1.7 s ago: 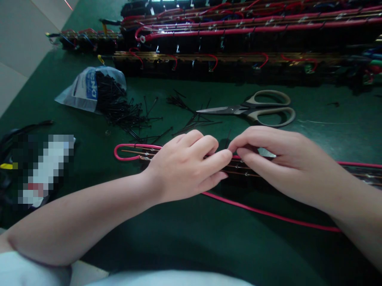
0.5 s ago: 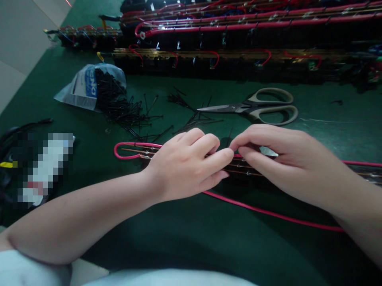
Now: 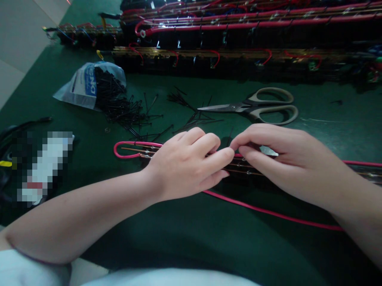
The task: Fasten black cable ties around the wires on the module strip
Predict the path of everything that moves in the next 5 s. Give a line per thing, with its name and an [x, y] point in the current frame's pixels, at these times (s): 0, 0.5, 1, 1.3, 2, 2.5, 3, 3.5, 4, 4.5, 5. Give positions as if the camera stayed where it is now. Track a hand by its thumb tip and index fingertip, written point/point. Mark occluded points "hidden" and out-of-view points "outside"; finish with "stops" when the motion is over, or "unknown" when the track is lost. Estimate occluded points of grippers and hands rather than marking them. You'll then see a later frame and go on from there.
left hand: [223, 165]/[223, 154] [223, 165]/[223, 154] [224, 164]/[222, 153] [223, 164]/[222, 153] [224, 165]/[223, 153] [224, 165]/[222, 154] [224, 165]/[222, 152] [223, 164]/[221, 153] [228, 167]/[221, 153] [226, 162]/[223, 156] [217, 158]/[223, 154]
right hand: [238, 146]/[233, 155] [239, 146]/[233, 155] [239, 146]/[233, 155] [239, 146]/[233, 155] [239, 146]/[232, 155] [239, 146]/[233, 155] [239, 146]/[227, 146] [238, 149]/[229, 148] [236, 151]/[231, 148] [235, 149]/[229, 150] [236, 151]/[228, 153]

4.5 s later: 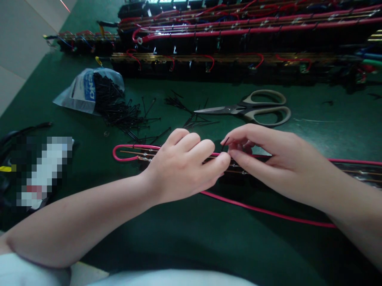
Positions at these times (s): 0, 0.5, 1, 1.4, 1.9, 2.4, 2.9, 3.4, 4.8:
left hand: [221, 163]/[219, 157] [213, 159]/[218, 155] [217, 163]/[220, 153] [218, 164]/[218, 154] [218, 164]/[219, 154] [218, 165]/[220, 155] [218, 165]/[221, 154] [218, 165]/[221, 154] [221, 164]/[219, 153]

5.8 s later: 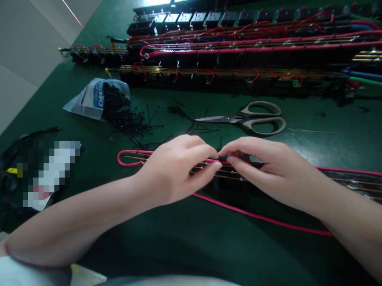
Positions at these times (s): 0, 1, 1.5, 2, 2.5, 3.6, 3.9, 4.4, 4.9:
black module strip with copper rails and red wire: [246, 175] [257, 175] [257, 173] [258, 174] [259, 173] [255, 173] [254, 173] [247, 175] [243, 175]
left hand: [212, 157]/[210, 157] [176, 141]/[173, 142] [173, 130]/[171, 136] [193, 137]/[193, 136] [216, 169]/[213, 170] [220, 175]/[226, 179] [227, 186]/[228, 186] [220, 172]/[223, 169] [226, 169]/[214, 172]
right hand: [228, 157]/[218, 160] [231, 157]/[219, 161] [231, 156]/[219, 161] [231, 156]/[219, 161] [229, 162]/[217, 164] [228, 167]/[218, 176] [227, 166]/[216, 173] [225, 178]/[225, 171] [225, 174]/[221, 176]

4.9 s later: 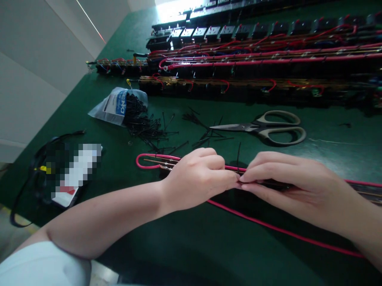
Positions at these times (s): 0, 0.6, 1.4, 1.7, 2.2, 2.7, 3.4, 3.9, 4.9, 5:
black module strip with copper rails and red wire: [266, 187] [272, 185] [256, 179] [257, 180] [258, 180] [255, 184] [257, 184] [256, 186] stops
black cable tie: [238, 161] [239, 159] [273, 164] [268, 162] [262, 166] [273, 167] [268, 173] [271, 170] [251, 179] [250, 181]
left hand: [247, 180]/[232, 181] [236, 183]/[237, 169] [201, 178]/[205, 171] [220, 271]/[215, 252] [235, 186]/[227, 184] [230, 192]/[226, 170] [231, 189]/[227, 172] [230, 190]/[225, 170] [230, 191]/[227, 172] [229, 191]/[226, 173]
right hand: [245, 184]/[240, 186] [256, 174]/[260, 176] [271, 158]/[274, 159] [264, 158]/[269, 158] [263, 160]/[266, 159] [275, 154]/[265, 163] [261, 154]/[260, 167] [273, 154]/[265, 162] [247, 172]/[247, 176] [247, 175]/[248, 179]

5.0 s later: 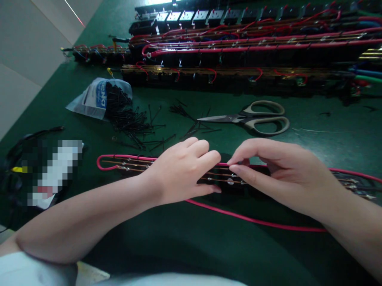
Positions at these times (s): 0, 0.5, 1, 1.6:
black cable tie: [232, 171] [230, 178] [225, 177] [224, 178]
right hand: [230, 165]/[230, 169] [229, 176]/[228, 184] [229, 172]/[225, 181] [226, 172]/[226, 184]

